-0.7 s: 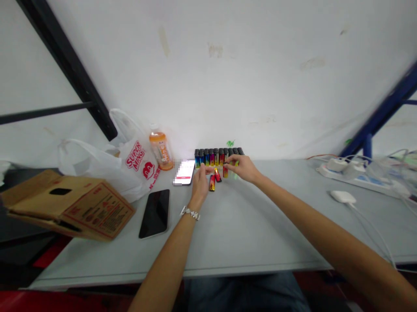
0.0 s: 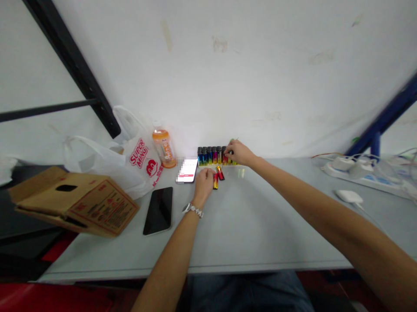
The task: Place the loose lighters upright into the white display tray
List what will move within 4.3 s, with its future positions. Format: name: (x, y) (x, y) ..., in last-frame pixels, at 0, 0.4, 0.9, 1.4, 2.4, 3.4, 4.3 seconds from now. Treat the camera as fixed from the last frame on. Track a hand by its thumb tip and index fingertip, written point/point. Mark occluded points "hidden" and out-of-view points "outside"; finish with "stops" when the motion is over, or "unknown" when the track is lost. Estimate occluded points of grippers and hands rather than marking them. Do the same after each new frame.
red and yellow lighter: (220, 174) (220, 174) (228, 172) (243, 177) (244, 181) (245, 180) (215, 157)
left hand: (210, 170)/(215, 174) (209, 173)/(215, 175) (209, 172)/(215, 174) (213, 173)/(217, 175) (219, 174)/(220, 177) (220, 175)/(219, 176) (218, 183)/(214, 182)
right hand: (226, 155)/(224, 155) (219, 165)/(221, 163) (223, 174)/(230, 180) (246, 165)/(243, 171) (234, 176)/(241, 188) (236, 176)/(237, 183) (215, 156)/(215, 153)

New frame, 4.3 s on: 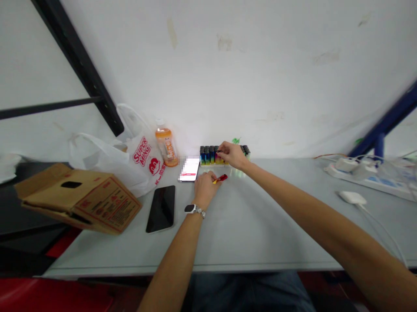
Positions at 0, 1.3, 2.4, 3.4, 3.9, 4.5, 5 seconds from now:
red and yellow lighter: (220, 179) (234, 172) (230, 179) (231, 178) (231, 172) (230, 164) (222, 157)
left hand: (220, 182)/(217, 181) (239, 182)/(235, 175) (225, 166)/(235, 185) (228, 171)/(233, 185) unknown
right hand: (218, 155)/(218, 152) (236, 177)/(232, 174) (248, 169)/(237, 189) (247, 170)/(235, 190) (240, 175)/(243, 180) (230, 159)/(232, 157) (221, 155)/(221, 153)

